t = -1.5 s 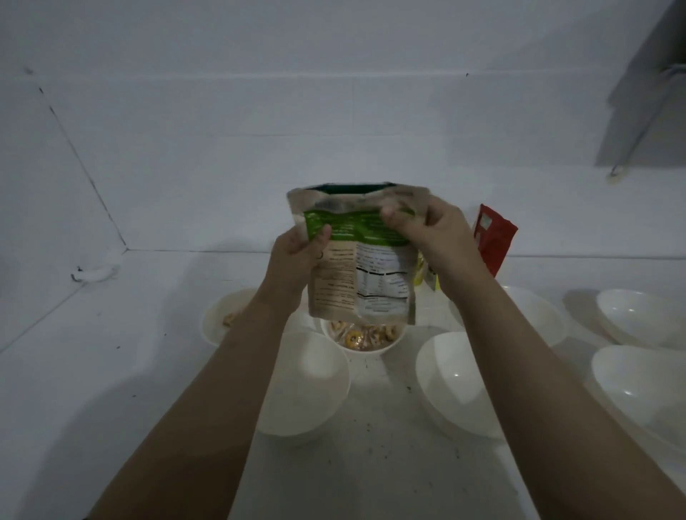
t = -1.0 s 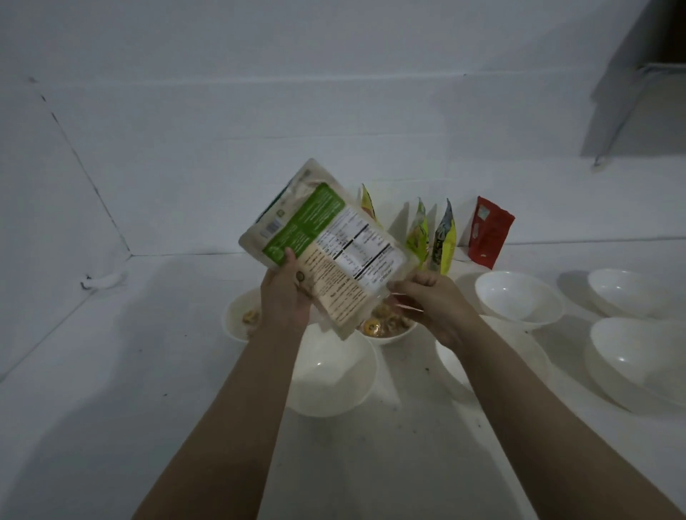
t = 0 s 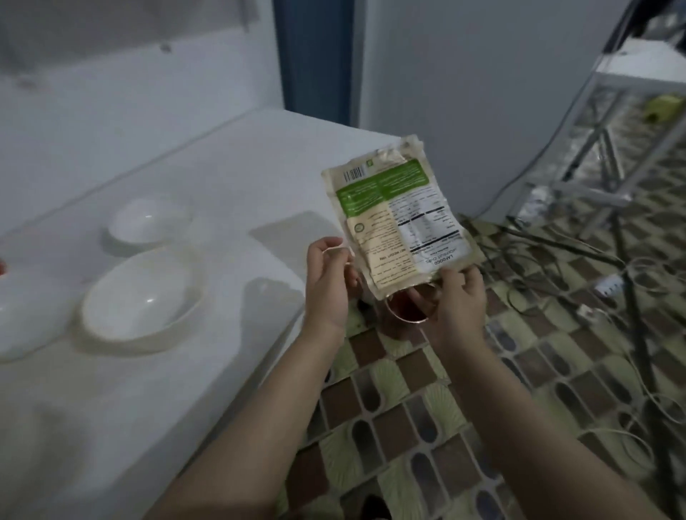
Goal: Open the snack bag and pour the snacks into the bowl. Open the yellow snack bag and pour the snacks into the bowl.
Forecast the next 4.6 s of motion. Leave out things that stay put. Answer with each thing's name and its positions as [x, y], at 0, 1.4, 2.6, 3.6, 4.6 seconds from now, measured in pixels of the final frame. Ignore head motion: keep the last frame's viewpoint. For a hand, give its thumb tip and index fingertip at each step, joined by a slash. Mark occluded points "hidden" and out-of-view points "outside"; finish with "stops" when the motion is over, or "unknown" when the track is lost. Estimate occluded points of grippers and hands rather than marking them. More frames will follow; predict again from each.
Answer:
beige and green snack pouch: [402, 218] [437, 256] hidden hidden hidden
yellow Nabati snack bag: outside outside outside outside [290, 197]
left hand: [344, 254]/[346, 247] [427, 229]/[430, 217] outside outside [263, 159]/[267, 179]
right hand: [443, 272]/[445, 260] [456, 230]/[450, 229] outside outside [292, 164]/[281, 164]

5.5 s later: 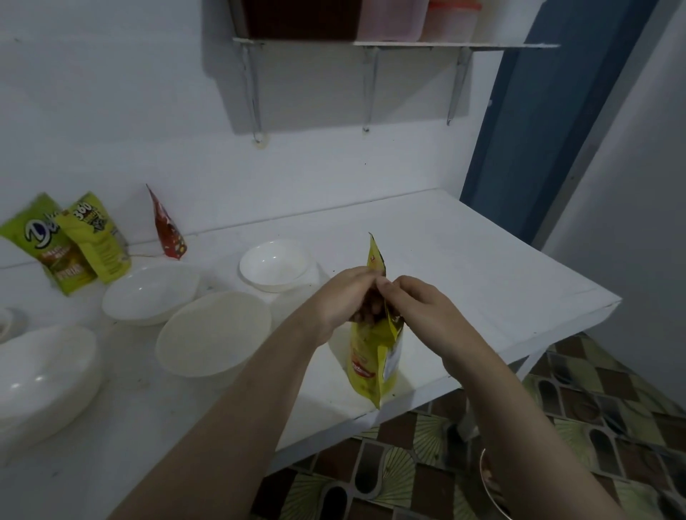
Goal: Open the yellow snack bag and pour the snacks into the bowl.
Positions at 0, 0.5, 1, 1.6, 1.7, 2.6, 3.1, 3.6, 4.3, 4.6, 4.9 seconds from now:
yellow Nabati snack bag: [375, 330] [373, 329] [375, 328] [377, 329] [377, 329] [382, 287] [396, 275] [414, 235] [209, 192] [56, 205] [22, 233]
left hand: [382, 272]/[387, 295] [379, 264]/[373, 290] [380, 268]/[388, 289] [384, 281]/[383, 298] [383, 282]/[381, 298] [362, 263]/[349, 285] [373, 262]/[380, 265] [354, 237]/[367, 258] [180, 216]/[198, 206] [23, 220]/[54, 218] outside
right hand: [383, 273]/[389, 309] [384, 275]/[377, 302] [388, 274]/[386, 302] [384, 288]/[391, 306] [383, 289]/[391, 306] [410, 257]/[420, 275] [431, 247]/[432, 264] [453, 220]/[446, 236] [243, 172]/[264, 196] [50, 159]/[98, 194] [53, 197]/[74, 221]

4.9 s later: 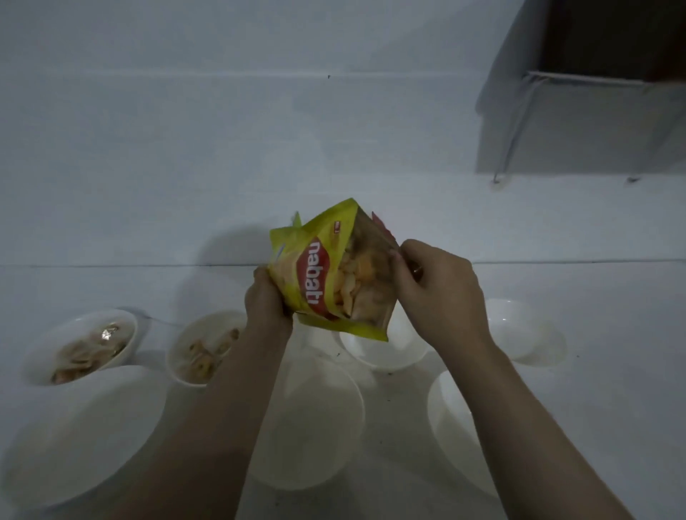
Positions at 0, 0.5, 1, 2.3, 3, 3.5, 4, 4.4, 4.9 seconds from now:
yellow Nabati snack bag: [332, 270] [315, 273] [331, 265] [305, 266] [453, 277] [503, 275] [512, 267] [519, 263] [525, 256]
left hand: [271, 269]/[285, 270] [240, 250]/[259, 267] [263, 236]/[271, 259] [224, 252]/[244, 273] [375, 261]/[395, 272] [465, 224]/[463, 252] [475, 215]/[470, 243] [483, 208]/[477, 237] [502, 242]/[448, 237]
right hand: [397, 251]/[408, 279] [394, 243]/[378, 242] [412, 268]/[394, 262] [382, 237]/[370, 237] [527, 252]/[510, 248] [565, 287]/[547, 285] [577, 288]/[561, 286] [570, 279]/[556, 274] [594, 281]/[579, 278]

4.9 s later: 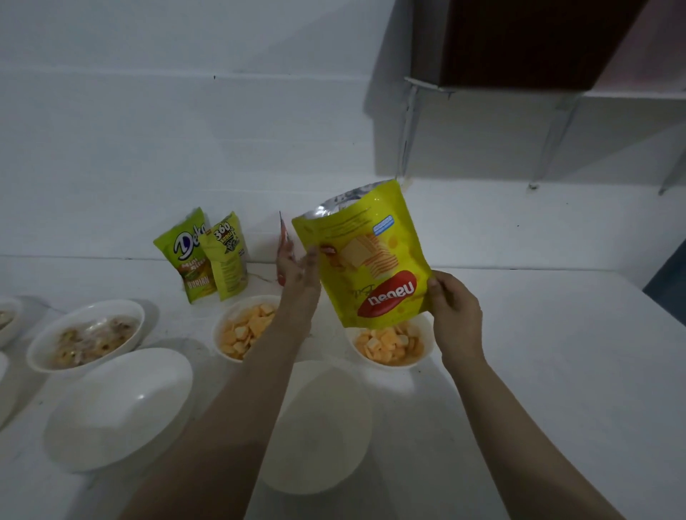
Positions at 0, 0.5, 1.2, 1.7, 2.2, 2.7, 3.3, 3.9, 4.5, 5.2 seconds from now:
yellow Nabati snack bag: [364, 255] [405, 276] [397, 273] [411, 264] [394, 266] [313, 247] [472, 392] outside outside outside
left hand: [322, 239]/[298, 234] [387, 246]/[389, 247] [361, 233]/[376, 234] [366, 309]/[368, 298] [352, 210]/[365, 214] [252, 207]/[274, 215] [390, 345]/[397, 348] outside outside outside
right hand: [435, 282]/[421, 278] [453, 240]/[454, 224] [448, 234]/[443, 234] [467, 216]/[458, 218] [439, 224]/[436, 227] [358, 297]/[361, 296] [588, 484]/[590, 467] unknown

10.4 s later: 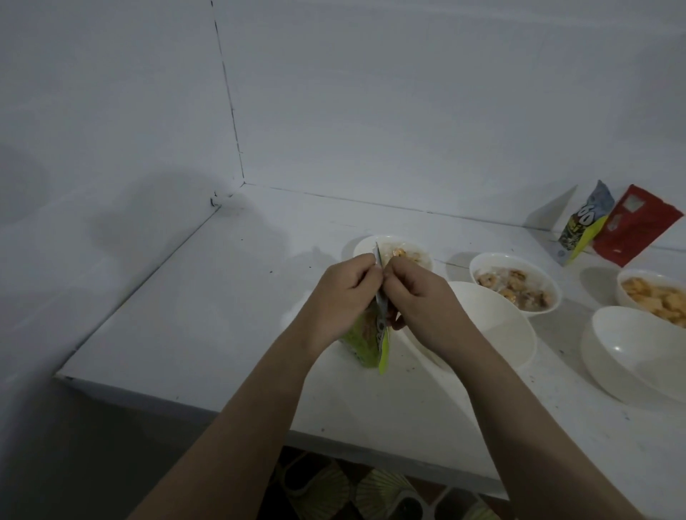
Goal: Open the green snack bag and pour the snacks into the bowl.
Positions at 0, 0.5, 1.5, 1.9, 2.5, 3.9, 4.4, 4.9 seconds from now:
green Deka snack bag: [372, 322] [373, 319] [375, 313] [371, 313] [370, 283] [428, 260] [443, 256] [443, 257]
left hand: [380, 267]/[368, 288] [377, 268]/[388, 287] [372, 261]/[356, 277] [379, 274]/[358, 294] [351, 232]/[353, 258] [361, 226]/[367, 244] [397, 214]/[392, 233] [402, 214]/[394, 235]
right hand: [388, 278]/[393, 296] [388, 274]/[390, 297] [401, 278]/[411, 290] [398, 276]/[410, 284] [415, 264]/[419, 272] [511, 230]/[491, 230] [517, 268]/[507, 267] [517, 274]/[506, 274]

